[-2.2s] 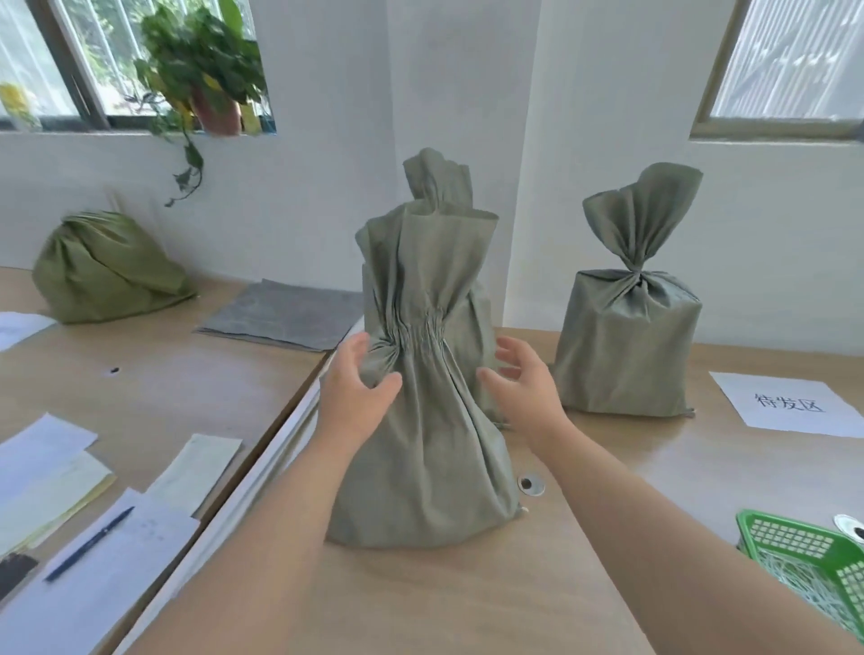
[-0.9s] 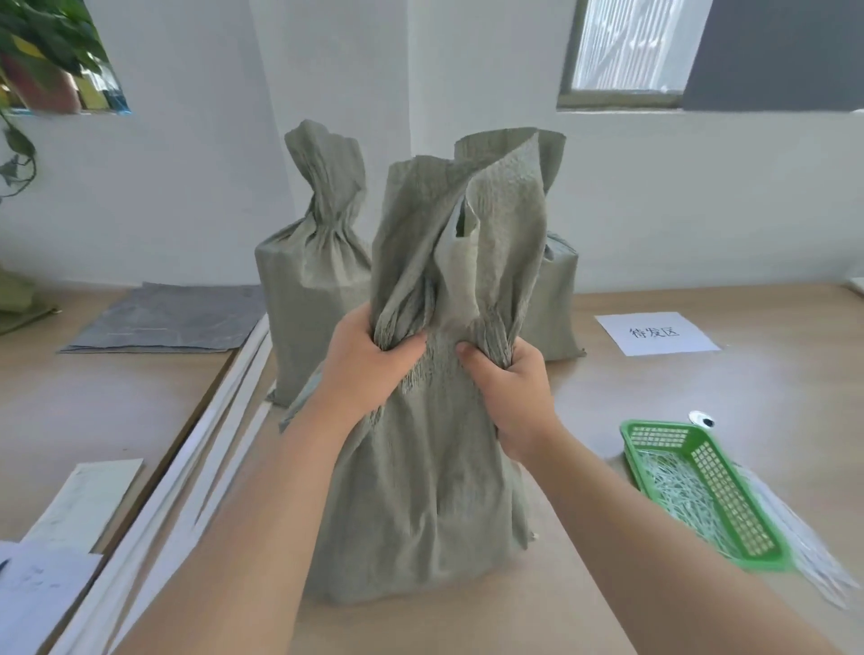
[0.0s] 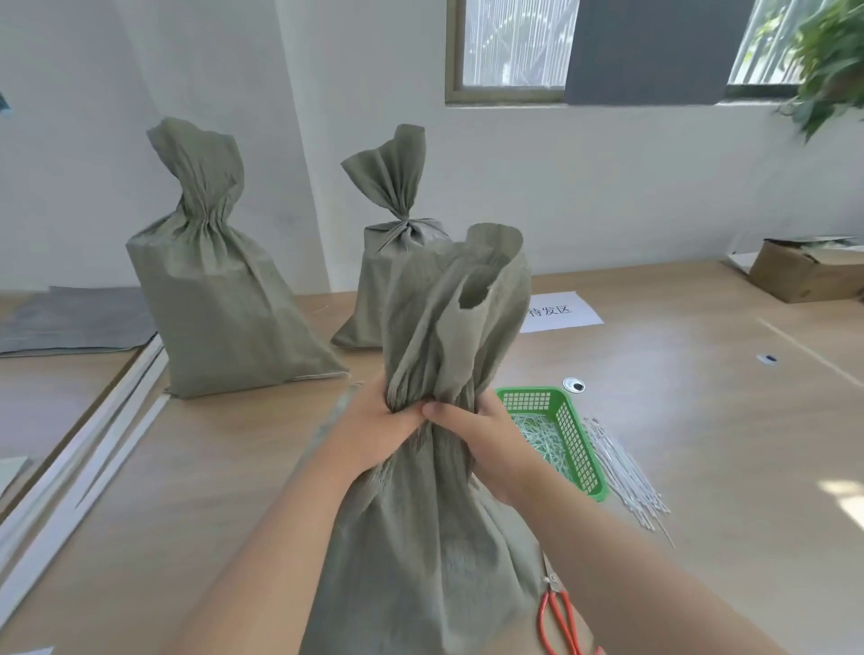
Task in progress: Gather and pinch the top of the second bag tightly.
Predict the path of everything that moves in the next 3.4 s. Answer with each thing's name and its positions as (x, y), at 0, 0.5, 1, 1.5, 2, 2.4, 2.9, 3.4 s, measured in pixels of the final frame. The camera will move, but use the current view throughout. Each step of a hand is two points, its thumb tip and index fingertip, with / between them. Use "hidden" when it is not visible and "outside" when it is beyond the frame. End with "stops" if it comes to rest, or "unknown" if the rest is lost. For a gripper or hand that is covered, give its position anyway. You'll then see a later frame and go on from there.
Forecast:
gray-green woven sack: (421, 493) (426, 498) (448, 487) (449, 479) (453, 467) (474, 454) (472, 458) (472, 469)
left hand: (435, 397)/(442, 374) (473, 453)/(466, 396) (458, 426)/(465, 430) (490, 391)/(474, 391) (491, 378)/(472, 379) (503, 376)/(489, 375) (498, 379)/(478, 385) (497, 380)/(474, 394)
right hand: (425, 413)/(424, 379) (408, 391)/(412, 366) (423, 374)/(436, 356) (455, 383)/(450, 364) (596, 423)/(593, 408) (630, 486)/(616, 475) (636, 500)/(627, 498) (640, 481)/(634, 477)

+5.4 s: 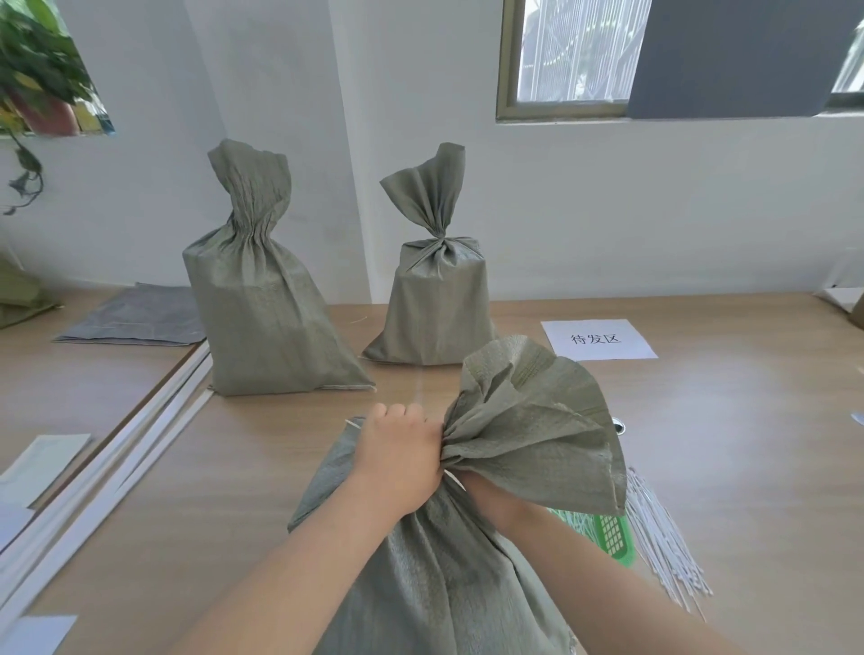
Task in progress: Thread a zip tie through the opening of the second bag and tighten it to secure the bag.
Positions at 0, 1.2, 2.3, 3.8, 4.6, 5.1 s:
gray-green woven sack: (432, 547) (420, 542) (411, 534) (404, 531) stops
white zip tie: (454, 479) hidden hidden (418, 448) stops
right hand: (438, 462)/(427, 453) (407, 468)/(435, 472) (441, 458)/(438, 463) (428, 446)/(426, 437) (428, 447)/(420, 439) (429, 446)/(418, 440)

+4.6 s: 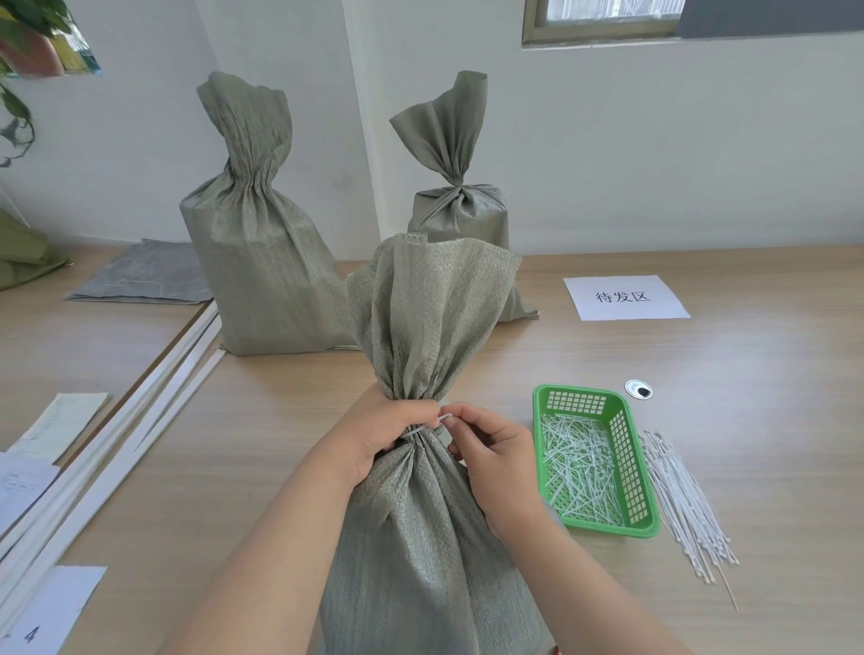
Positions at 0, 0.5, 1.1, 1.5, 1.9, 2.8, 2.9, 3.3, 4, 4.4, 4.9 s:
gray-green woven sack: (419, 513) (420, 514) (421, 514) (420, 514) (425, 515) (434, 523) (435, 523) (433, 522) (429, 531) (433, 530) (429, 514)
white zip tie: (435, 423) (435, 422) (430, 427) (428, 428) (442, 431) (449, 434) (448, 432) (442, 430) (430, 438) (440, 437) (440, 429)
left hand: (438, 424)/(440, 409) (437, 425)/(440, 411) (444, 418)/(440, 412) (445, 419)/(441, 410) (447, 424)/(442, 413) (440, 444)/(435, 436) (440, 439)/(438, 431) (436, 437)/(438, 427) (430, 438)/(437, 417) (443, 437)/(442, 427) (435, 434)/(431, 404)
right hand: (447, 421)/(438, 412) (448, 419)/(436, 415) (450, 417)/(437, 414) (447, 419)/(433, 414) (448, 422)/(446, 430) (477, 431)/(476, 444) (474, 432)/(470, 441) (465, 424)/(456, 432) (438, 440)/(449, 444) (463, 436)/(490, 444) (482, 463)/(481, 428)

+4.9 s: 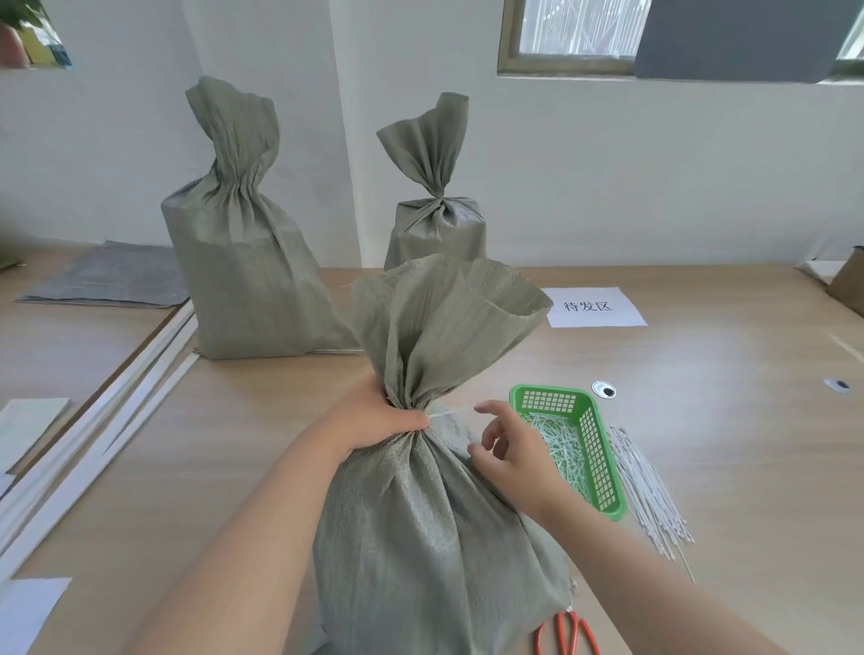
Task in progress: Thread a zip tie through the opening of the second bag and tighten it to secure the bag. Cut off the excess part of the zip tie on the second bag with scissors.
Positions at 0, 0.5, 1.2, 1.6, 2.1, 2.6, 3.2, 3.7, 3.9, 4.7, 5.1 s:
gray-green woven sack: (425, 493) (431, 493) (427, 503) (428, 501) (442, 483) (435, 483) stops
red-handled scissors: (568, 621) (568, 621) (563, 638) (594, 628) (598, 486) (549, 456) (522, 463) (501, 450) (498, 453) (495, 459) (492, 462)
left hand: (430, 419)/(427, 391) (437, 403)/(435, 381) (437, 405)/(433, 389) (434, 413)/(432, 390) (443, 406)/(434, 373) (445, 400)/(424, 362) (440, 395)/(430, 365) (443, 399)/(433, 361) (443, 402)/(431, 365) (447, 402)/(436, 366) (449, 402)/(440, 367)
right hand: (472, 448)/(471, 416) (562, 524)/(551, 520) (563, 638)/(579, 639) (583, 629)/(596, 634) (568, 482)/(580, 473) (493, 430)/(490, 452) (473, 436)/(471, 459) (453, 424)/(454, 449) (452, 430)/(458, 451) (458, 434)/(463, 455) (457, 438)/(468, 462)

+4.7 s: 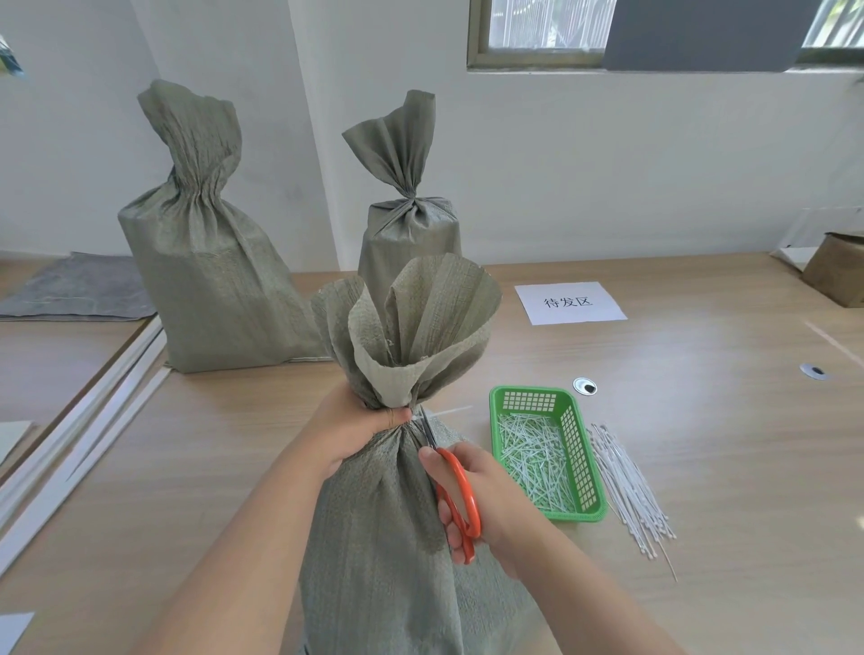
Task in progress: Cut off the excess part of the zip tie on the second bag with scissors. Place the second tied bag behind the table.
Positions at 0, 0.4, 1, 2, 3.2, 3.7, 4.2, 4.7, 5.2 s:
gray-green woven sack: (398, 500) (398, 502) (398, 500) (416, 506) (399, 508) (375, 504) (474, 449) (717, 330) (759, 210)
white zip tie: (413, 417) (414, 418) (413, 421) (411, 427) (404, 432) (383, 421) (510, 340) (778, 209) (801, 100)
red-handled scissors: (450, 481) (448, 483) (465, 482) (575, 616) (575, 629) (575, 629) (575, 629) (575, 629) hidden
left hand: (414, 413)/(402, 376) (415, 414)/(405, 377) (414, 418)/(404, 379) (410, 422)/(398, 388) (344, 578)/(314, 506) (324, 571)/(302, 502) (414, 515)/(367, 431) (656, 367)/(606, 315) (702, 221)/(678, 190)
right hand: (420, 450)/(429, 469) (421, 453)/(434, 476) (439, 450)/(452, 469) (573, 610)/(590, 615) (463, 588)/(483, 480) (434, 580)/(456, 496) (546, 532)/(550, 445) (795, 402)/(793, 337) (827, 241)/(824, 205)

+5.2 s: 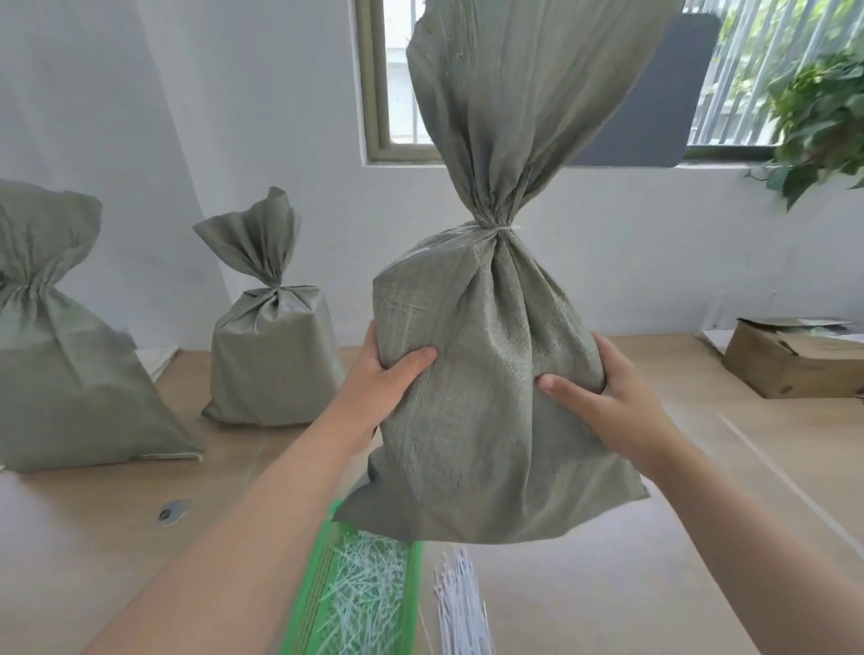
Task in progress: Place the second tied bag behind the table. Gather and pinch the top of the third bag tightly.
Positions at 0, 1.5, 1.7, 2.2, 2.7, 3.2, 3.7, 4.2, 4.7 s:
gray-green woven sack: (489, 338) (470, 333) stops
white zip tie: (504, 228) (481, 287) (475, 283) (473, 283) (473, 283) (473, 283) (473, 283) hidden hidden
left hand: (436, 347)/(410, 312) (451, 351)/(433, 331) (444, 349)/(428, 328) (440, 355)/(412, 330) (421, 379)/(404, 343) (242, 459)/(226, 392) (40, 486)/(7, 424) outside outside
right hand: (542, 380)/(555, 334) (496, 360)/(507, 331) (497, 357)/(508, 327) (499, 359)/(511, 327) (474, 367)/(489, 330) (346, 431)/(368, 372) (151, 462)/(173, 391) outside/(18, 336) (9, 319)/(51, 289)

